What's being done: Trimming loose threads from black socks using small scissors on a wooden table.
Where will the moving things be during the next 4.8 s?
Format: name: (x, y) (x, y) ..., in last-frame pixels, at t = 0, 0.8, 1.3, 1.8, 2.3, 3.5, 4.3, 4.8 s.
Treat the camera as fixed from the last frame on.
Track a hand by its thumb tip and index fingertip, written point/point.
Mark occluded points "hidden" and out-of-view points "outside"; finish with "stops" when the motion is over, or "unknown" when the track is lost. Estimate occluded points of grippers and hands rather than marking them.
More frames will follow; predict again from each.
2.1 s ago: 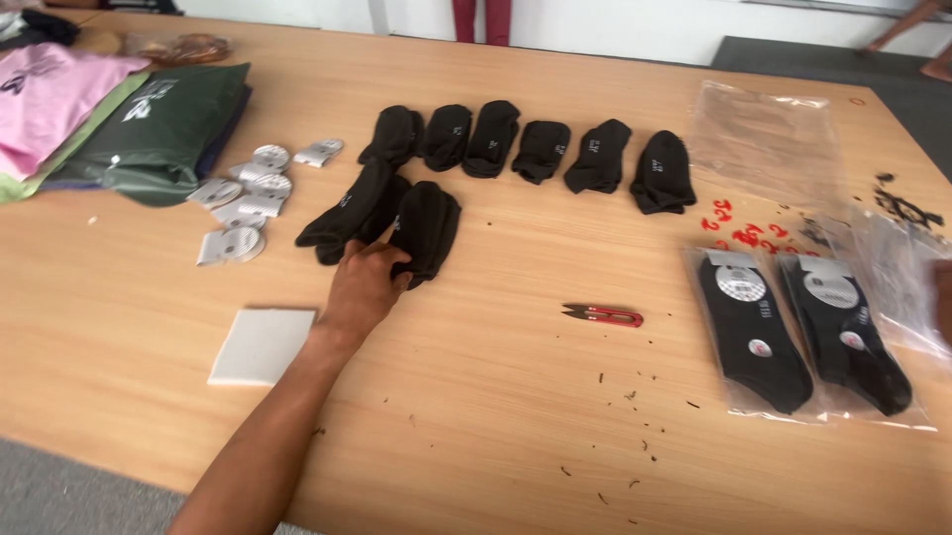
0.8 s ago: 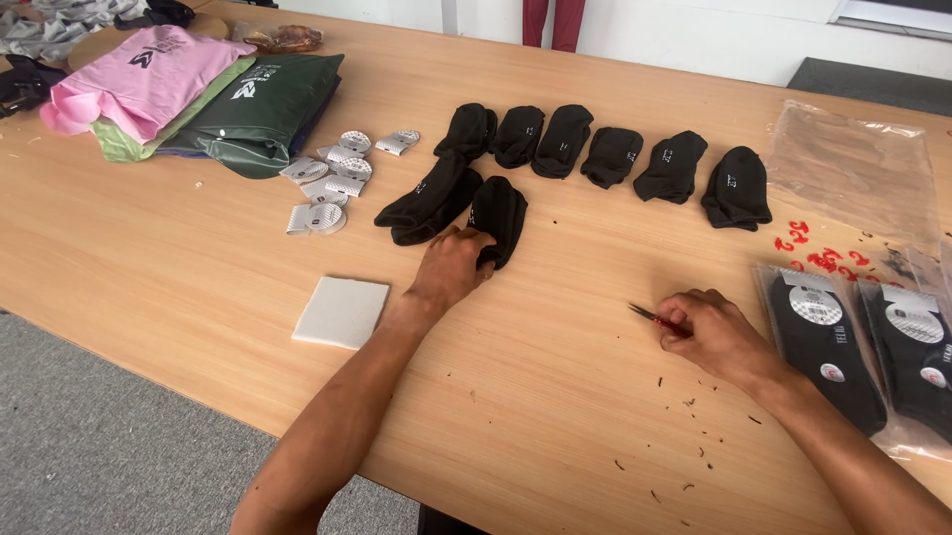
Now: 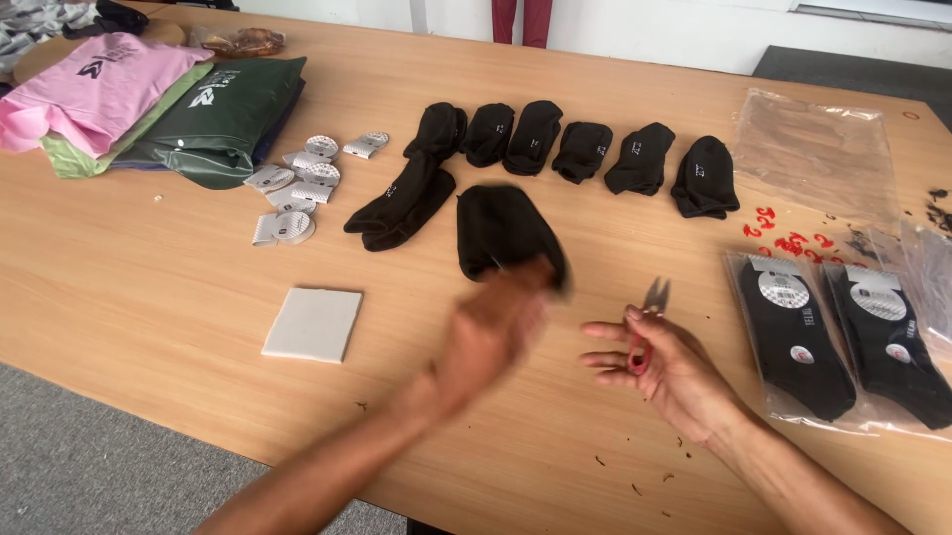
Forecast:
red thread snips: (647, 324) (695, 373) (662, 411) (670, 434) (662, 422) (660, 421) (697, 368) (698, 408)
black ankle sock: (524, 241) (637, 448) (599, 472) (624, 482) (615, 483) (621, 474) (630, 426) (625, 435)
left hand: (552, 294)/(551, 286) (611, 425)/(602, 355) (609, 404)/(577, 418) (640, 432)/(624, 419) (641, 422)/(621, 405) (643, 416)/(652, 412) (605, 406)/(600, 379) (645, 420)/(610, 372)
right hand: (629, 310)/(624, 327) (640, 396)/(676, 405) (666, 421)/(669, 431) (633, 437)/(635, 400) (631, 419)/(629, 402) (656, 426)/(682, 442) (677, 372)/(687, 404) (639, 419)/(689, 424)

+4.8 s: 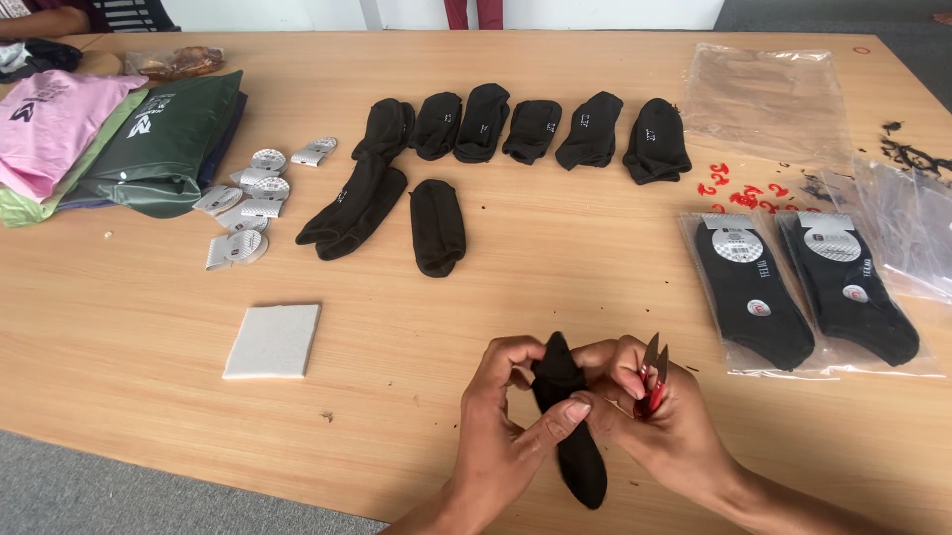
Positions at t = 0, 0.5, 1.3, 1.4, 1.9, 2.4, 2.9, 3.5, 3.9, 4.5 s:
red thread snips: (653, 377) (626, 373) (644, 334) (625, 338) (625, 371) (625, 377) (660, 338) (642, 241) (623, 328) (595, 285)
black ankle sock: (568, 416) (560, 436) (576, 444) (578, 445) (565, 444) (571, 444) (601, 410) (548, 346) (516, 342) (514, 338)
left hand: (582, 399)/(548, 355) (546, 361)/(553, 395) (584, 396)/(584, 370) (579, 387)/(582, 369) (569, 378)/(568, 377) (580, 381)/(579, 381) (552, 363)/(546, 329) (534, 352)/(534, 349) (498, 346)/(514, 330) (523, 373)/(482, 311)
right hand: (585, 398)/(631, 396) (611, 388)/(636, 393) (609, 360)/(613, 373) (602, 363)/(604, 372) (614, 377)/(637, 397) (614, 382)/(643, 401) (593, 367)/(651, 372) (593, 256)/(620, 279) (565, 362)/(609, 357) (544, 328)/(592, 324)

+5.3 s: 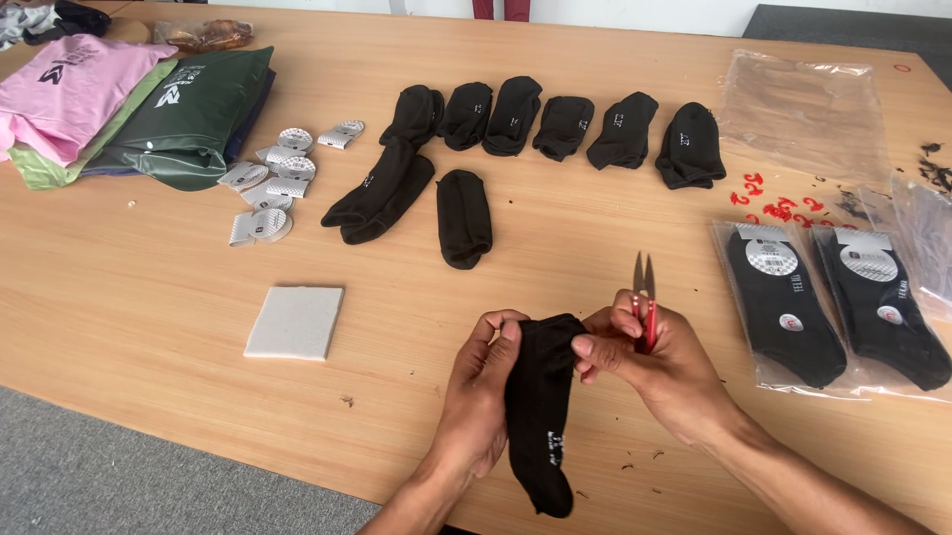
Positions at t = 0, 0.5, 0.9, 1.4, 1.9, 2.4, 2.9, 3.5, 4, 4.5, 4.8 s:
red thread snips: (644, 302) (658, 284) (656, 306) (651, 308) (673, 322) (680, 325) (633, 383) (662, 378) (721, 340) (702, 285) (704, 263)
black ankle sock: (540, 409) (570, 415) (560, 396) (567, 394) (573, 411) (563, 412) (571, 443) (576, 438) (629, 387) (593, 307) (599, 321)
left hand: (518, 328)/(528, 322) (571, 388)/(584, 356) (575, 373)/(558, 329) (571, 376)/(558, 367) (571, 371)/(573, 352) (570, 371)/(566, 357) (587, 390)/(591, 384) (596, 394)/(597, 372) (595, 352)/(599, 341) (571, 321)/(549, 320) (558, 332)/(548, 304)
right hand: (582, 342)/(632, 339) (598, 320)/(646, 327) (593, 355)/(647, 343) (597, 362)/(640, 345) (598, 365)/(650, 355) (636, 349)/(666, 362) (622, 397)/(664, 395) (650, 391)/(677, 394) (645, 369)/(709, 374) (620, 318)/(682, 322) (643, 286)/(674, 278)

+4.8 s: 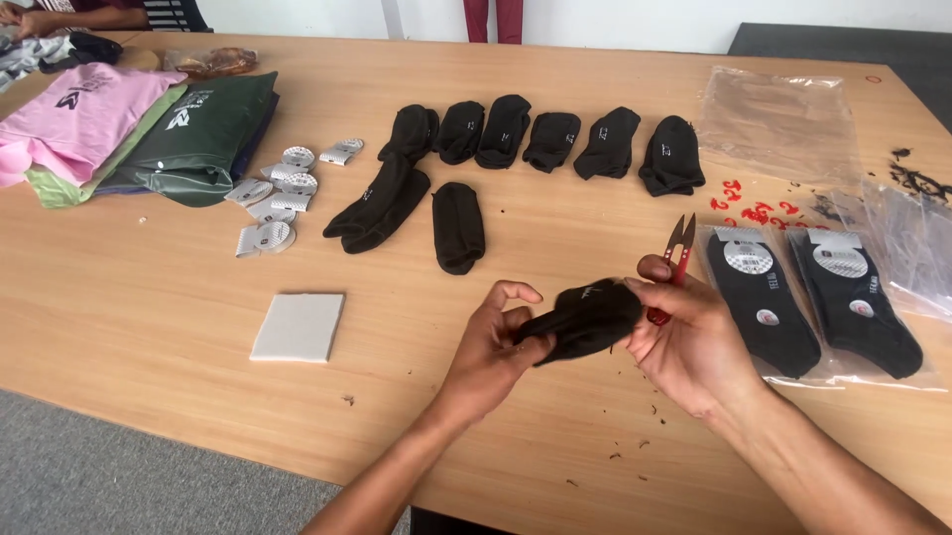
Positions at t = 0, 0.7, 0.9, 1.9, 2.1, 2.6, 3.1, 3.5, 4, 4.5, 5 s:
red thread snips: (674, 263) (629, 260) (646, 252) (692, 252) (691, 251) (662, 256) (663, 271) (707, 259) (707, 252) (735, 231) (714, 238)
black ankle sock: (583, 320) (584, 338) (580, 315) (574, 312) (593, 314) (595, 350) (570, 340) (575, 324) (569, 278) (598, 289) (578, 268)
left hand: (546, 331)/(537, 306) (566, 327)/(580, 303) (529, 290)/(547, 274) (568, 282)/(554, 275) (589, 319)/(580, 292) (591, 318)/(589, 286) (579, 299)/(579, 282) (581, 266)/(573, 236) (492, 208)/(487, 242) (513, 304)/(527, 245) (502, 233)/(514, 215)
right hand: (621, 286)/(648, 278) (604, 315)/(611, 289) (616, 294)/(632, 279) (621, 277)/(671, 286) (635, 270)/(670, 275) (611, 273)/(644, 278) (598, 298)/(647, 296) (632, 266)/(674, 286) (642, 284)/(688, 277) (684, 250)/(713, 250) (655, 278)/(698, 260)

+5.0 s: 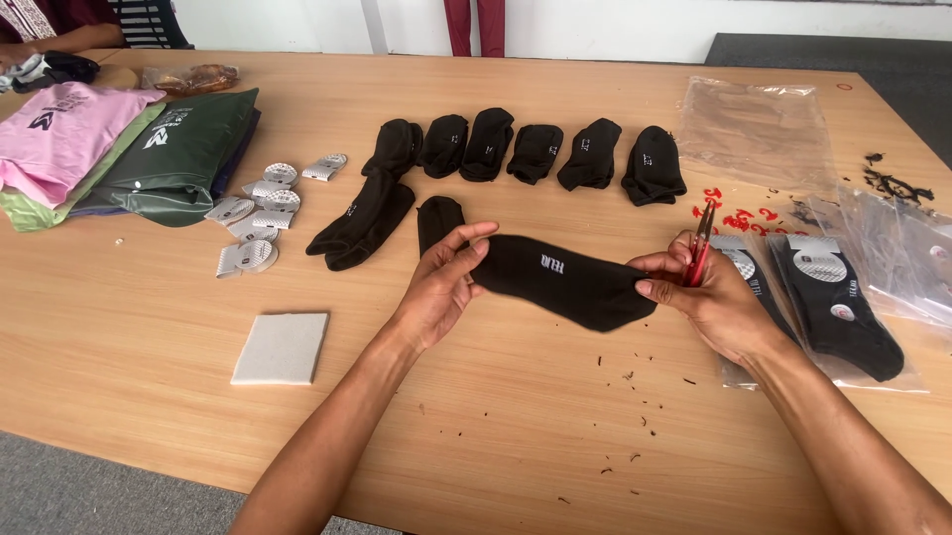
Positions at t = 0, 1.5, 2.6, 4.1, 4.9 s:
red thread snips: (699, 247) (633, 264) (719, 205) (633, 285) (588, 322)
black ankle sock: (565, 281) (585, 263) stops
black ankle sock: (439, 223) (439, 223) (448, 232) hidden (501, 360)
left hand: (489, 246)/(500, 227) (556, 284)/(543, 247) (449, 277)/(436, 253) (558, 323)/(562, 314) (551, 335)/(538, 346)
right hand: (642, 288)/(683, 269) (632, 278)/(648, 260) (672, 208)/(676, 229) (583, 290)/(611, 314) (589, 333)/(602, 350)

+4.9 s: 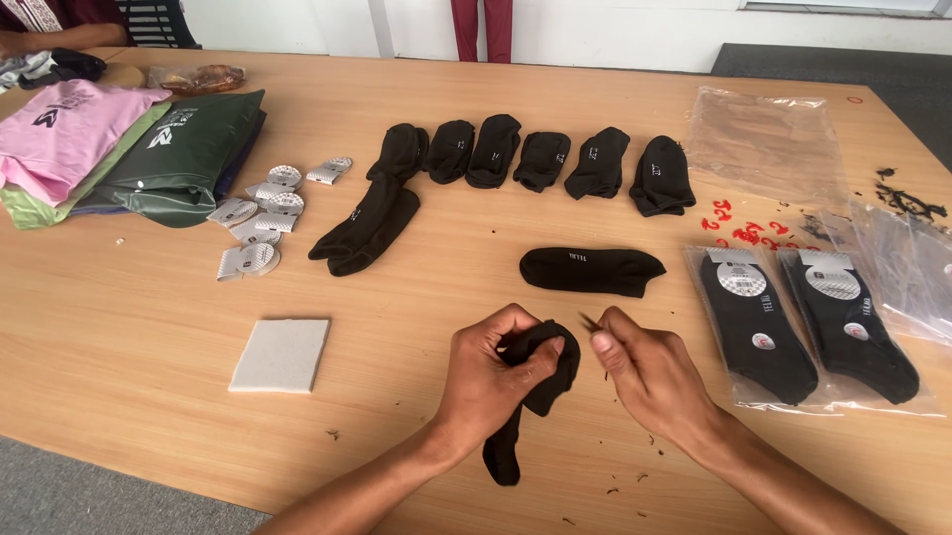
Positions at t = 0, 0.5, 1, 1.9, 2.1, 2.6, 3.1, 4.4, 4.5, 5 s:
red thread snips: (597, 330) (592, 352) (594, 362) (620, 328) (624, 314) (617, 335) (606, 372) (658, 337) (661, 325) (668, 313)
black ankle sock: (533, 383) (534, 394) (536, 400) (573, 409) (548, 390) (540, 383) (553, 401) (580, 371) (586, 369) (561, 334)
left hand: (560, 342)/(546, 354) (566, 359)/(547, 372) (571, 370)/(558, 373) (567, 348)/(556, 303) (566, 345)/(553, 308) (546, 332)/(550, 306) (560, 349)/(552, 333) (526, 343)/(548, 317) (534, 334)/(563, 316) (546, 324)/(561, 314)
right hand: (598, 341)/(610, 358) (581, 361)/(608, 377) (597, 368)/(624, 390) (591, 344)/(596, 359) (602, 324)/(584, 345) (617, 344)/(609, 370) (594, 379)/(609, 387) (605, 360)/(643, 358) (610, 348)/(639, 349) (619, 321)/(648, 338)

